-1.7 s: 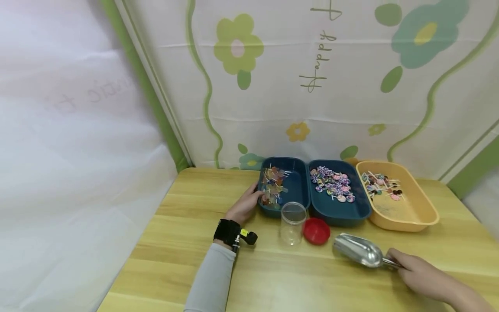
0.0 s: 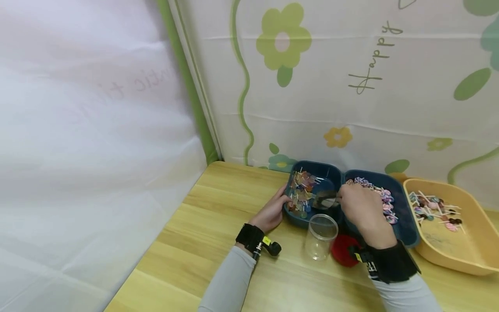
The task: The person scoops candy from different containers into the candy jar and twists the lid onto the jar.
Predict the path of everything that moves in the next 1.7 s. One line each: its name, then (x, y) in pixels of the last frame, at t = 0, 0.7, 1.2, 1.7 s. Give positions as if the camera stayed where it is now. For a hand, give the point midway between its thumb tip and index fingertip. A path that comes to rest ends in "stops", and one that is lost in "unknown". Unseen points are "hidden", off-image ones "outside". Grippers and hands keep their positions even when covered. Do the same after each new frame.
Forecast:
metal candy scoop: (327, 201) (313, 199) (321, 185) hidden
yellow and pink lollipops: hidden (300, 196) (303, 179) hidden
right hand: (341, 201) (330, 202) (341, 194) unknown

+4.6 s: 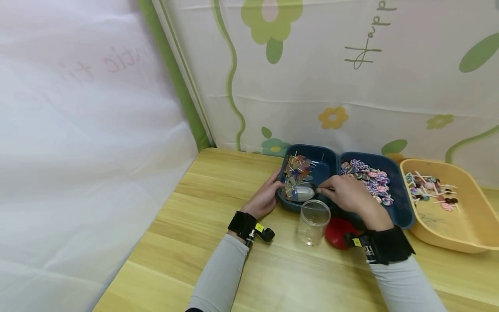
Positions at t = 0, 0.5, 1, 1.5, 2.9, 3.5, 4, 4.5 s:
metal candy scoop: (302, 192) (306, 189) (307, 188) (312, 182) (364, 214) (366, 212) (358, 188) (301, 193)
blue lollipop: (294, 196) (292, 189) (289, 190) (297, 182) (367, 219) (317, 212) hidden hidden
right hand: (321, 193) (325, 190) (326, 190) (333, 184) (395, 214) (397, 212) (380, 194) (321, 194)

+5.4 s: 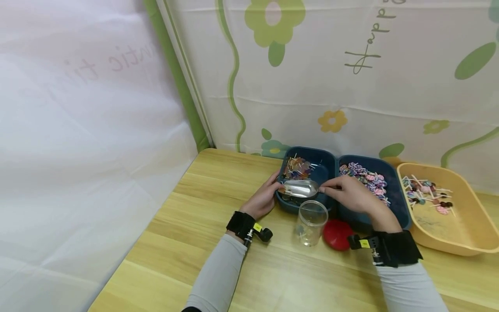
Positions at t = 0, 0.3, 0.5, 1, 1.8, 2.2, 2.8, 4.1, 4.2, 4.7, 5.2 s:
metal candy scoop: (303, 189) (303, 186) (304, 183) (320, 168) (365, 209) (360, 212) (362, 206) (318, 192) (307, 192) stops
pale yellow lollipop: hidden (287, 186) (288, 181) (298, 164) (367, 214) (357, 215) (339, 209) hidden hidden hidden hidden
right hand: (322, 191) (321, 188) (322, 186) (342, 174) (397, 207) (390, 212) (393, 209) (331, 193) (323, 195) (322, 194) (326, 191)

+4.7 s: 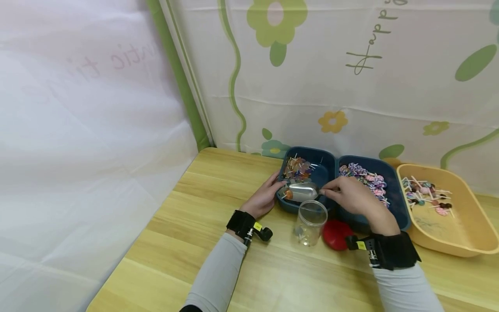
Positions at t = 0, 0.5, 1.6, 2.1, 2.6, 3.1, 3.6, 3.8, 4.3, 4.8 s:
metal candy scoop: (304, 192) (306, 189) (345, 181) (355, 206) (360, 210) (362, 203) (339, 191) (322, 191) (297, 193) (304, 185)
orange lollipop: (288, 194) (288, 189) (349, 187) (362, 213) (354, 213) hidden hidden hidden hidden hidden
right hand: (322, 194) (326, 192) (373, 187) (385, 208) (388, 211) (390, 207) (358, 194) (340, 193) (315, 194) (323, 188)

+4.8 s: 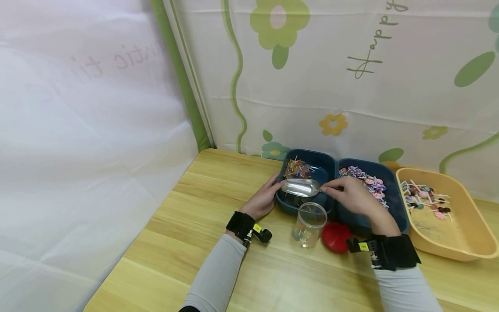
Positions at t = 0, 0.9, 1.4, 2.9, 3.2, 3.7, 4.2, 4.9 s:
metal candy scoop: (304, 187) (321, 170) (356, 188) (352, 195) (327, 189) (297, 196) (299, 193) (312, 175)
pale yellow lollipop: hidden (314, 172) (358, 195) hidden hidden hidden hidden hidden
yellow lollipop: hidden hidden hidden hidden hidden (282, 195) (281, 193) (293, 170)
right hand: (323, 191) (343, 177) (386, 192) (374, 200) (346, 190) (316, 197) (319, 194) (332, 181)

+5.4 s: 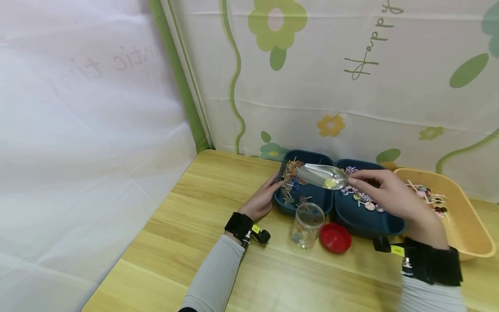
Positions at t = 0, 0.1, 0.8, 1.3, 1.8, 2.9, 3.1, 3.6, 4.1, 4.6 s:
metal candy scoop: (327, 177) (334, 181) (349, 214) (345, 196) (319, 188) (300, 192) (301, 189) (306, 183) (316, 178) (339, 185)
yellow lollipop: (330, 183) (338, 187) (318, 216) hidden hidden hidden hidden hidden hidden hidden
blue lollipop: hidden hidden hidden hidden hidden (289, 194) (290, 191) (294, 185) (302, 179) (321, 187)
right hand: (352, 183) (360, 187) (375, 215) (368, 200) (335, 192) (319, 193) (321, 191) (325, 187) (338, 181) (365, 189)

